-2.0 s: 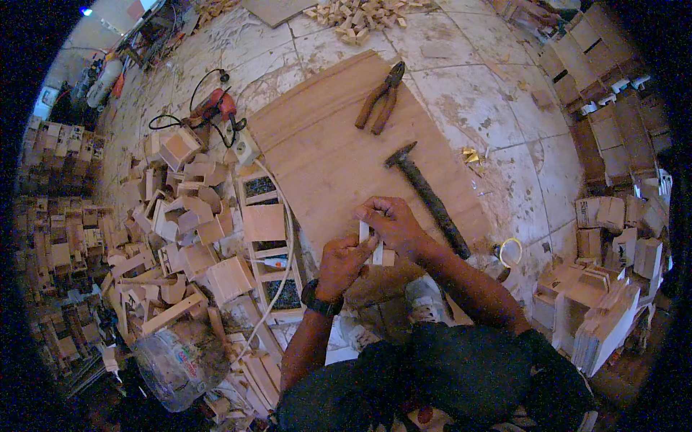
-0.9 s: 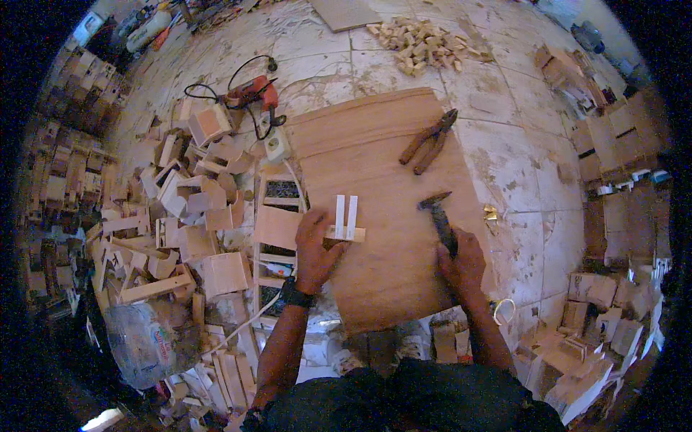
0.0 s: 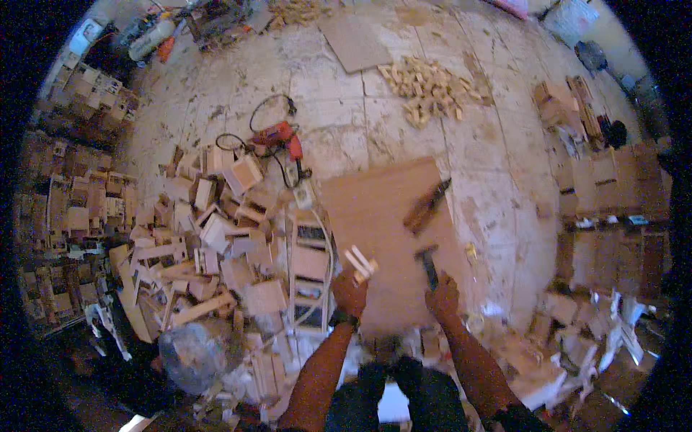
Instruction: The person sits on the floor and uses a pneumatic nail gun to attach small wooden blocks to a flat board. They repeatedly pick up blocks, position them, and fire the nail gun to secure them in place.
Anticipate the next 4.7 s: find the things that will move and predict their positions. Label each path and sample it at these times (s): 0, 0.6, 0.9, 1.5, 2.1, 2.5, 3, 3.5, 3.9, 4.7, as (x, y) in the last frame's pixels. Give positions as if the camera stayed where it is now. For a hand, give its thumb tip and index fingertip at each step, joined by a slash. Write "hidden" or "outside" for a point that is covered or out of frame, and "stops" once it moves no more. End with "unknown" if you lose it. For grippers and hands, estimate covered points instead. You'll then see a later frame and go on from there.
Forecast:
wooden block with two white strips attached: (362, 265) (388, 265) (388, 265) (388, 265) hidden hidden hidden hidden hidden hidden
dark-handled hammer: (429, 268) (432, 282) (432, 282) (432, 282) hidden hidden hidden hidden hidden hidden
left hand: (368, 281)/(359, 269) (376, 356)/(359, 339) (296, 416)/(282, 400) (334, 311)/(316, 300) (408, 297)/(386, 307) (370, 225)/(356, 240) (180, 65)/(179, 78) (143, 105)/(144, 118) (121, 106)/(122, 115) (100, 88)/(100, 95)
right hand: (427, 287)/(443, 273) (470, 403)/(479, 394) outside/(491, 431) (557, 307)/(556, 309) (558, 109)/(553, 113) (499, 47)/(497, 52) outside outside (138, 20)/(141, 20) (79, 71)/(80, 72)

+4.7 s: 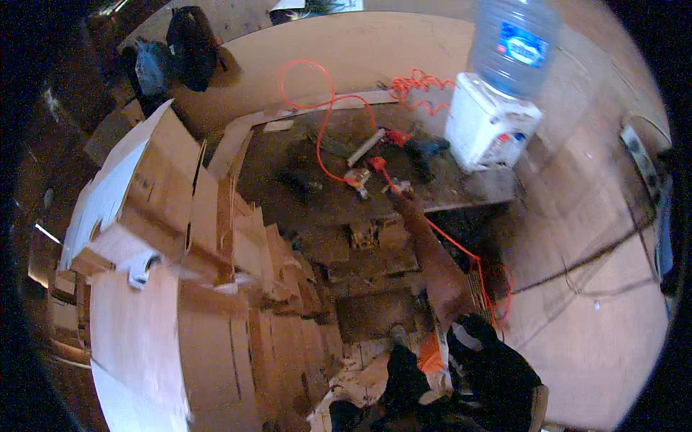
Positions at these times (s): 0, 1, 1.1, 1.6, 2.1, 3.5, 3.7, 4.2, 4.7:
red pneumatic nail gun: (382, 145) (414, 131) (432, 127) (568, 285) (551, 427) outside outside (490, 427) (488, 430)
orange air hose: (328, 106) (322, 125) (327, 127) (396, 317) (408, 415) (394, 287) (396, 302) (442, 274) (406, 301)
left hand: (317, 382)/(310, 378) (323, 371)/(316, 369) (326, 378)/(319, 376) (323, 418)/(321, 410) (393, 395)/(395, 396) (401, 287)/(397, 284) (398, 308)/(394, 305) (439, 273)/(437, 270) (400, 310)/(398, 311)
right hand: (395, 195)/(397, 191) (406, 140)/(411, 136) (424, 137)/(430, 135) (553, 293)/(563, 279) outside outside outside outside outside

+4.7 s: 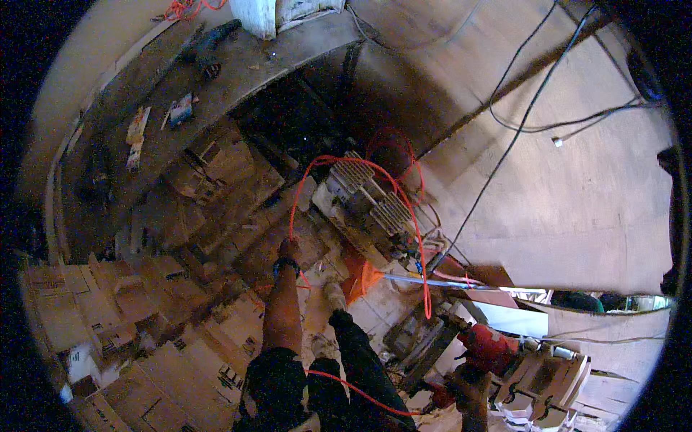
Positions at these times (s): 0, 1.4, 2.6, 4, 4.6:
red pneumatic nail gun: (474, 356) hidden outside outside outside
orange air hose: (292, 227) (286, 362) (371, 428) (376, 403) outside
left hand: (296, 239)/(295, 241) (335, 322)/(329, 320) (365, 425)/(377, 419) (381, 416)/(382, 410) (384, 422)/(382, 417)
right hand: (448, 377)/(461, 368) outside outside outside outside

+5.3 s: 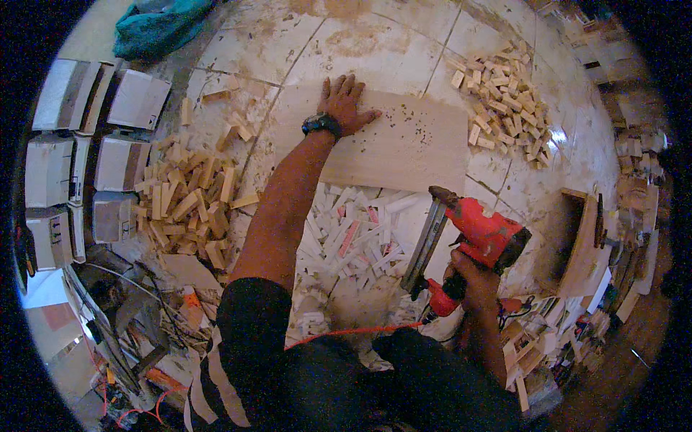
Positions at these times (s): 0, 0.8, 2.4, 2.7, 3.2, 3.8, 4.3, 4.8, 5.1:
red pneumatic nail gun: (471, 240) (465, 247) (455, 253) (466, 246) (470, 258) (474, 264) (428, 224) (410, 215) (409, 215)
orange air hose: (351, 332) (330, 338) (329, 342) (331, 340) (342, 338) (348, 340) (338, 330) (322, 318) (319, 313)
speckled plywood board: (373, 138) (342, 167) stops
pale wooden block: hidden hidden (341, 167) (368, 176) (374, 184) stops
left hand: (376, 111)/(359, 83) (327, 135)/(312, 110) (337, 173)/(337, 157) (367, 188)/(359, 164) (391, 220)/(387, 207) (382, 223)/(386, 215) (350, 167)/(352, 165) (357, 171)/(357, 170) (356, 171)/(356, 172)
right hand: (455, 253)/(460, 248) (448, 261)/(457, 252) (438, 267)/(448, 256) (446, 260)/(456, 247) (449, 269)/(458, 256) (453, 277)/(464, 261) (409, 241)/(415, 223) (390, 229)/(398, 217) (386, 228)/(395, 213)

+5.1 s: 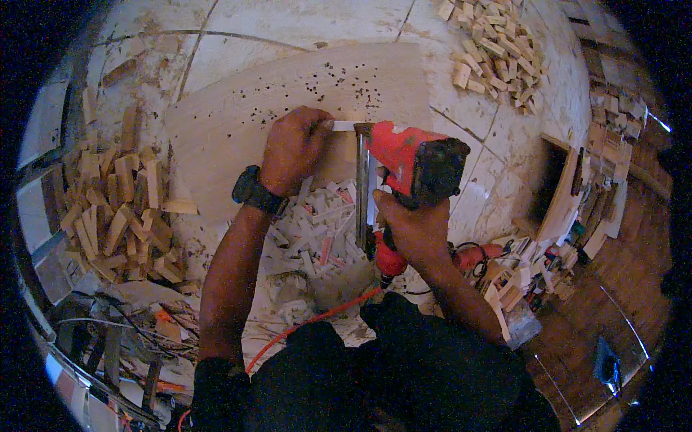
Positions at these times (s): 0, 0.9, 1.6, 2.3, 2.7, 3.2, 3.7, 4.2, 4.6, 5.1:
red pneumatic nail gun: (407, 177) (402, 178) (428, 184) (457, 210) (458, 213) (441, 209) (424, 199) (410, 193) (404, 191) (401, 188)
orange air hose: (319, 318) (301, 313) (301, 320) (322, 332) (335, 335) (345, 328) (337, 327) (329, 326) (323, 324) (320, 322)
thin white strip: hidden hidden hidden (310, 182) (289, 164) (333, 166) (343, 143) stops
left hand: (327, 122)/(326, 121) (330, 131)/(331, 129) (332, 126)/(331, 123) (308, 178)/(291, 175) (287, 152)/(281, 149) (310, 152)/(313, 142) (327, 138)/(330, 136) (328, 135)/(329, 134) (332, 136)/(334, 136) (334, 137)/(335, 134)
right hand: (380, 196)/(387, 175) (375, 202)/(387, 180) (404, 203)/(417, 189) (439, 220)/(448, 198) (439, 227)/(449, 201) (420, 230)/(431, 200) (399, 219)/(407, 193) (385, 213)/(393, 193) (379, 209)/(386, 195) (373, 207)/(381, 191)

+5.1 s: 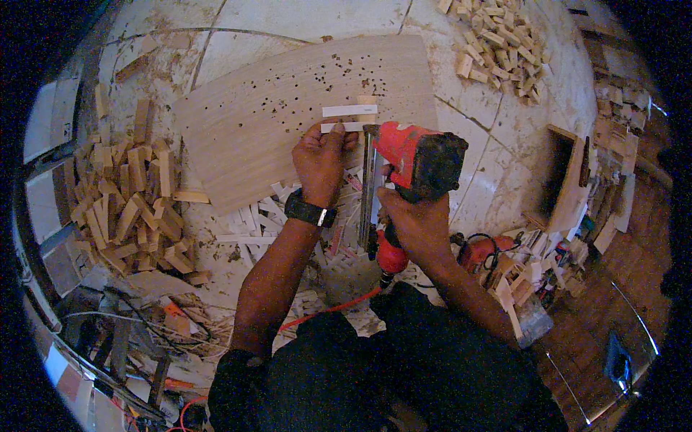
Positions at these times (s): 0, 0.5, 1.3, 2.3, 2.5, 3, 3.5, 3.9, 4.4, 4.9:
red pneumatic nail gun: (409, 173) (426, 178) (455, 195) (450, 191) (451, 195) (455, 201) (462, 206) (464, 208) (466, 206) (424, 182)
orange air hose: (330, 309) (331, 316) (333, 324) (310, 325) (317, 325) (339, 325) (341, 328) (344, 324) (341, 324) (329, 322)
pale wooden block: (368, 117) (367, 118) (265, 18) stops
thin white strip: (349, 110) (348, 109) (243, 22) stops
thin white strip: (346, 127) (348, 127) (250, 31) stops
brown-streaked wooden block: hidden hidden hidden (242, 77) (301, 109) (334, 122) (340, 126) stops
left hand: (342, 126)/(343, 123) (339, 122)/(339, 123) (267, 99)/(256, 85) (234, 88)/(255, 85) (288, 116)/(306, 111) (349, 135)/(316, 116) (351, 173)/(354, 162) (385, 170)/(380, 161) (378, 157)/(373, 150) (320, 129)/(322, 111)
right hand: (382, 192)/(390, 176) (401, 191)/(413, 177) (439, 205)/(445, 186) (434, 205)/(443, 182) (432, 212)/(441, 189) (440, 215)/(449, 192) (443, 220)/(453, 195) (444, 222)/(454, 198) (447, 219)/(459, 193) (403, 206)/(409, 181)

